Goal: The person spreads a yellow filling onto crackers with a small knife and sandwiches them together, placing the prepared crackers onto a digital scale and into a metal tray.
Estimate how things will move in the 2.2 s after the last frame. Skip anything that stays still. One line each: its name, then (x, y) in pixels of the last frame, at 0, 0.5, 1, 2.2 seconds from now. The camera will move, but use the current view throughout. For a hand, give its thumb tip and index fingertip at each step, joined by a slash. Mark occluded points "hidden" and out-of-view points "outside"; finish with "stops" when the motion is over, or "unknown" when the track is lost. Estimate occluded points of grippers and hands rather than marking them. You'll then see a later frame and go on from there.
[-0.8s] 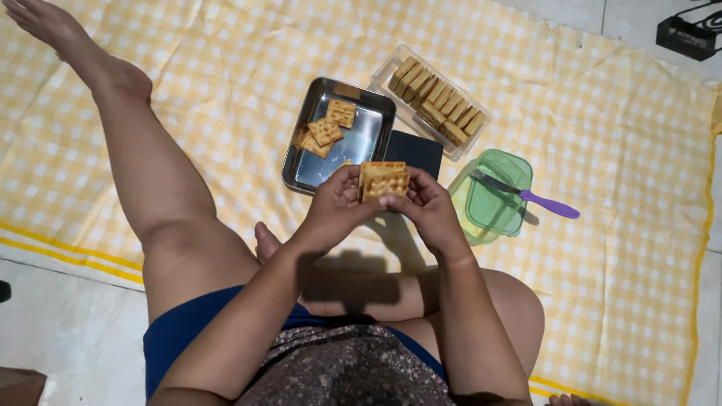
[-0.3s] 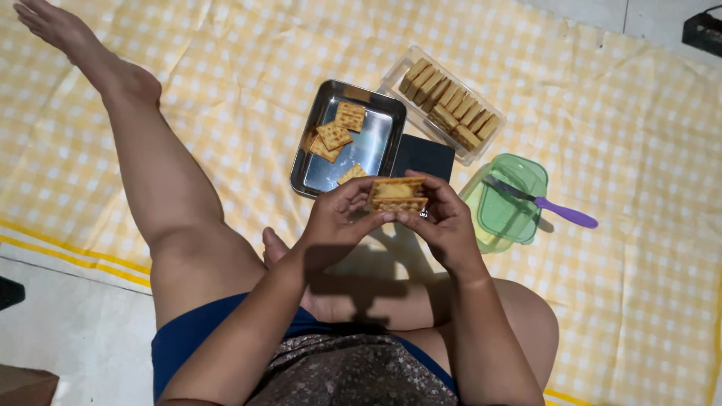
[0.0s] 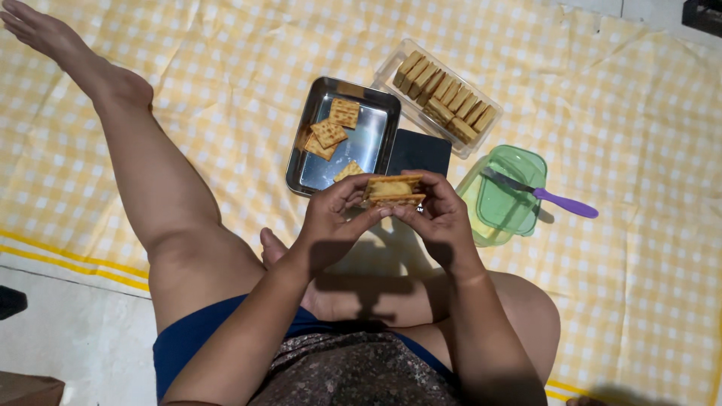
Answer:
left hand: (386, 211)/(380, 178) (387, 208)/(382, 181) (388, 206)/(384, 182) (383, 197)/(375, 177)

